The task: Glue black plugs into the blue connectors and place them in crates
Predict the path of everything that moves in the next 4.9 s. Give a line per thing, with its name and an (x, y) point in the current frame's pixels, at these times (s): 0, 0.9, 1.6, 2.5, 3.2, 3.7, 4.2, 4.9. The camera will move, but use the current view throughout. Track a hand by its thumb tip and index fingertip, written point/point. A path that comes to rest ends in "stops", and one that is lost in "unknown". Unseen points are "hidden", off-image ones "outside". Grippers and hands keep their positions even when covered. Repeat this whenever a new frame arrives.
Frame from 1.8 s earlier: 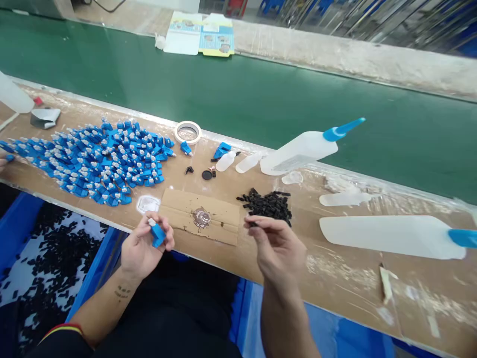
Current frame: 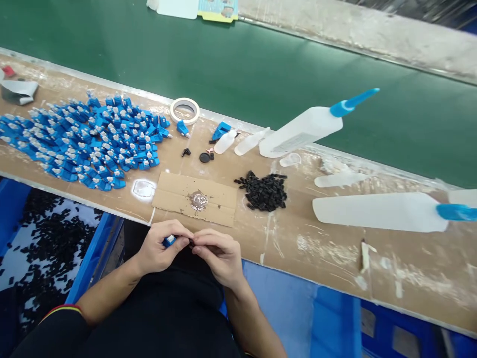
blue connector with white tip: (169, 241) (164, 213) (189, 212) (184, 216) (185, 217) (191, 221) (198, 236) (204, 244)
small black plug: (192, 244) (202, 201) (219, 202) (209, 201) (203, 205) (194, 219) (201, 237) hidden
left hand: (187, 239)/(196, 240) (164, 213)/(161, 202) (190, 216)/(185, 207) (185, 221)/(185, 209) (187, 223)/(184, 213) (193, 229)/(192, 211) (191, 244)/(200, 246) (208, 258)/(212, 238)
right hand: (192, 246)/(190, 246) (208, 207)/(201, 205) (220, 206)/(221, 204) (214, 203)/(212, 204) (209, 206)/(204, 208) (203, 223)/(195, 225) (209, 253)/(202, 220) (204, 251)/(207, 235)

